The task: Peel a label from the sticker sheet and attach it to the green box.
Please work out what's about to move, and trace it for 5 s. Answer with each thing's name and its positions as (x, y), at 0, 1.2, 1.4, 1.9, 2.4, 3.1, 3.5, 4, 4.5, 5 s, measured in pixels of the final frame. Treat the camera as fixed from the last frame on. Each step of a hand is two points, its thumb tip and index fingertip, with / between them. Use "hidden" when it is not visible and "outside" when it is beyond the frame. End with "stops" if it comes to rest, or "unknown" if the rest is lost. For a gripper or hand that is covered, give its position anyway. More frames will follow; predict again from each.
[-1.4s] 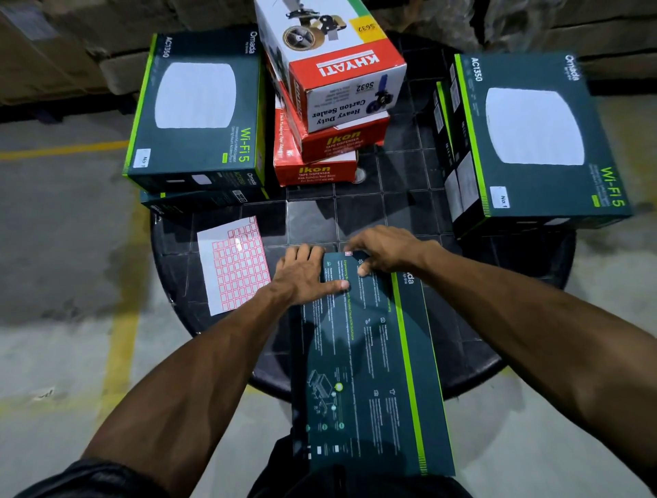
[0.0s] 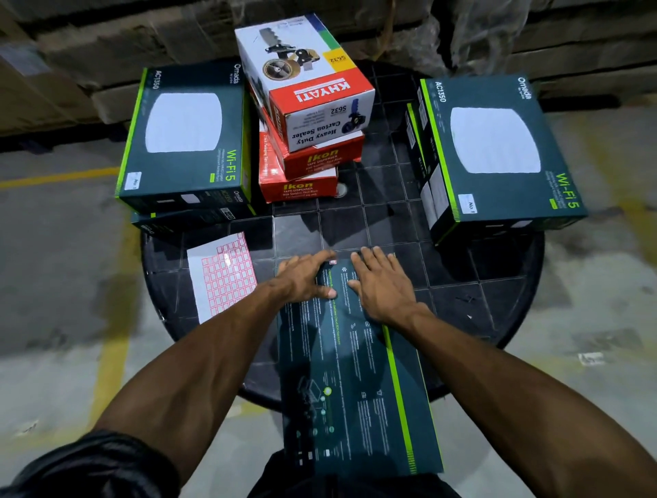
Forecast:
dark green Omada box with printed back: (357, 365) (357, 365) (357, 365) (349, 363) (336, 299) (331, 294) (334, 279) (338, 265) stops
left hand: (338, 295)/(334, 255) (339, 294)/(324, 264) (335, 293)/(308, 259) (317, 371)/(288, 323) (302, 305)/(283, 271) (300, 387)/(294, 337) (303, 370)/(296, 320) (307, 364)/(295, 322) (227, 331)/(218, 314) (209, 277)/(201, 252)
right hand: (351, 276)/(355, 247) (349, 277)/(355, 248) (352, 278)/(357, 249) (374, 330)/(387, 296) (367, 296)/(377, 261) (365, 385)/(369, 331) (366, 368)/(370, 315) (368, 359)/(369, 310) (293, 320)/(297, 311) (225, 256)/(228, 251)

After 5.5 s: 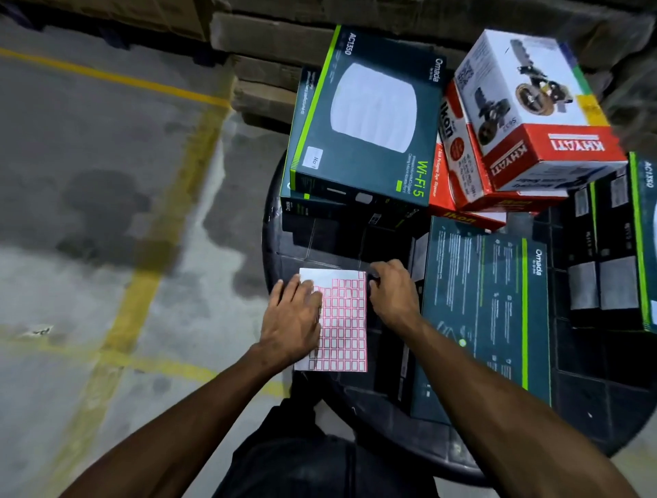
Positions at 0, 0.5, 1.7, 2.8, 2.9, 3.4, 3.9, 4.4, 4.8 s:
sheet of red and white stickers: (333, 319) (333, 321) (334, 322) (335, 323) (335, 322) (335, 322) (335, 324) (344, 336) (344, 336)
small red-bordered label: hidden hidden hidden hidden hidden (361, 264) (427, 320) (449, 361) (467, 393)
left hand: (324, 318)/(319, 288) (350, 308)/(343, 274) (342, 307)/(335, 266) (326, 309)/(317, 281) (326, 309)/(317, 281) (327, 309)/(318, 279) (333, 316)/(329, 291) (454, 428)/(443, 390) (463, 430)/(450, 392)
right hand: (372, 276)/(372, 265) (358, 275)/(367, 274) (360, 270)/(363, 270) (337, 283)/(340, 285) (342, 289)/(343, 288) (364, 262)/(359, 269) (430, 316)/(425, 324) (524, 423)/(516, 424) (521, 442)/(518, 445)

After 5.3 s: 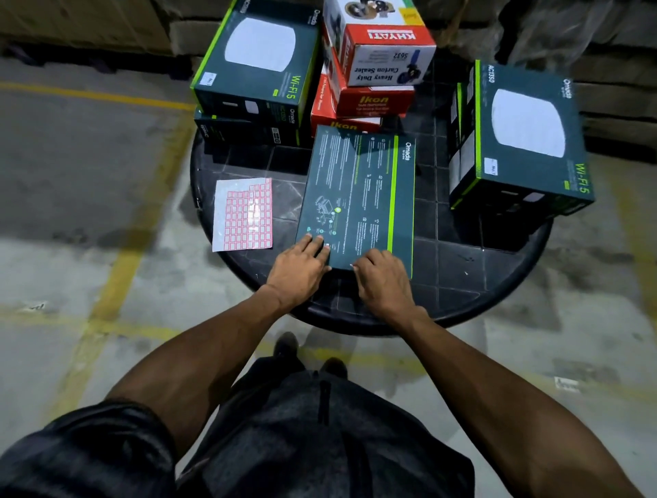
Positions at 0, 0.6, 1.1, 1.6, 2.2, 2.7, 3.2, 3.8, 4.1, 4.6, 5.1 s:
right hand: (358, 269)/(362, 273) (352, 279)/(357, 279) (349, 281)/(354, 274) (363, 283)/(357, 266) (357, 276)/(353, 268) (353, 265)/(354, 266) (353, 269)/(356, 269) (353, 265)/(356, 267) (352, 264)/(355, 266) (351, 269)/(354, 269) (354, 279)/(356, 270)

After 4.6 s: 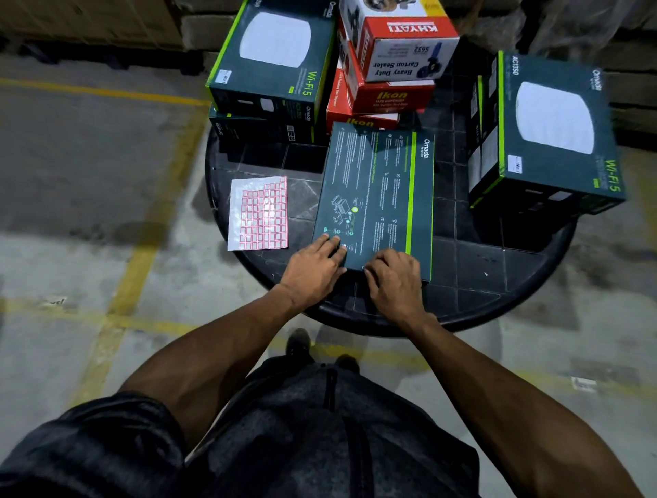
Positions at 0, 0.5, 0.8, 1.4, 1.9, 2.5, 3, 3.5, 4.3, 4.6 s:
left hand: (343, 266)/(340, 244) (344, 266)/(340, 244) (344, 267)/(340, 244) (344, 267)/(341, 243) (344, 265)/(342, 243) (339, 267)/(339, 245) (326, 266)/(328, 252) (334, 262)/(338, 243) (364, 276)/(343, 234) (366, 273)/(338, 237)
right hand: (369, 271)/(372, 270) (372, 281)/(374, 272) (374, 288)/(371, 266) (375, 285)/(372, 263) (377, 270)/(380, 269) (362, 272)/(376, 268) (366, 274)/(379, 271) (369, 279)/(377, 271) (399, 295)/(399, 273) (405, 292)/(400, 273)

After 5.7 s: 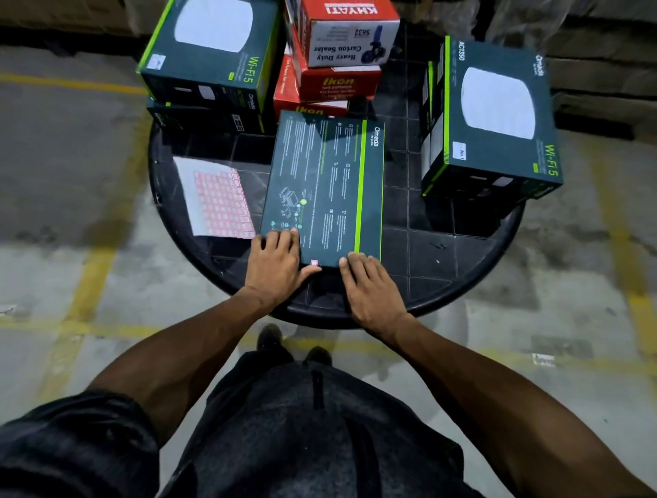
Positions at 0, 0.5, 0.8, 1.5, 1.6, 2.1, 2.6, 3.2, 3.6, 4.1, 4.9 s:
sheet of red and white stickers: (215, 199) (215, 199) (215, 199) (215, 199) (215, 199) (253, 161) (203, 180) (193, 162) (189, 159) (194, 167) (193, 168)
left hand: (320, 265)/(285, 233) (324, 254)/(290, 234) (321, 253)/(293, 233) (283, 253)/(277, 251) (270, 249)/(264, 250) (196, 234)/(195, 228) (141, 178)/(146, 170) (166, 159)/(167, 157) (167, 164)/(166, 158) (197, 162)/(188, 140) (196, 166)/(195, 142)
right hand: (354, 286)/(353, 262) (355, 296)/(352, 263) (355, 293)/(352, 263) (339, 265)/(350, 266) (326, 240)/(338, 255) (253, 170)/(247, 171) (201, 202)/(206, 199) (178, 188)/(188, 169) (181, 188)/(189, 171) (208, 198)/(218, 186) (211, 199)/(221, 184)

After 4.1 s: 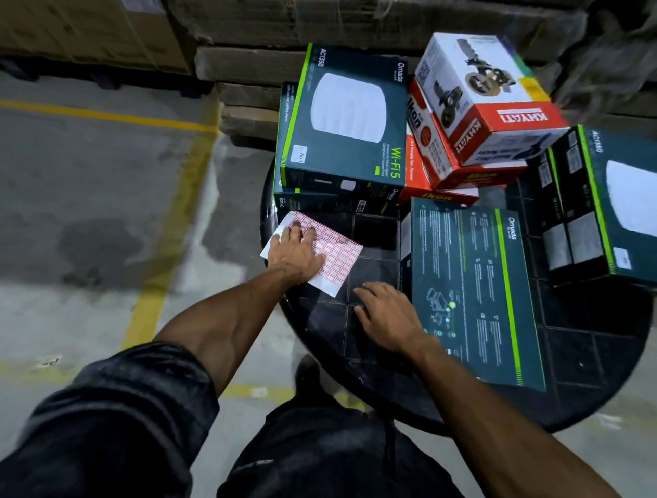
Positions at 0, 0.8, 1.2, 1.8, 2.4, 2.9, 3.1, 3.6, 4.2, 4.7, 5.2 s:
sheet of red and white stickers: (313, 253) (316, 255) (321, 256) (339, 272) stops
left hand: (324, 252)/(309, 224) (323, 256)/(316, 227) (372, 297)/(367, 271) (477, 391)/(464, 340) (480, 387)/(440, 352) (480, 384)/(458, 336) (478, 380)/(459, 335) (489, 378)/(459, 339) (478, 363)/(460, 335) (485, 370)/(459, 336) (481, 382)/(457, 338)
right hand: (354, 304)/(355, 283) (355, 303)/(356, 280) (404, 313)/(400, 297) (501, 392)/(499, 365) (503, 391)/(493, 362) (507, 389)/(495, 355) (507, 385)/(495, 352) (508, 386)/(494, 352) (510, 387)/(495, 352) stops

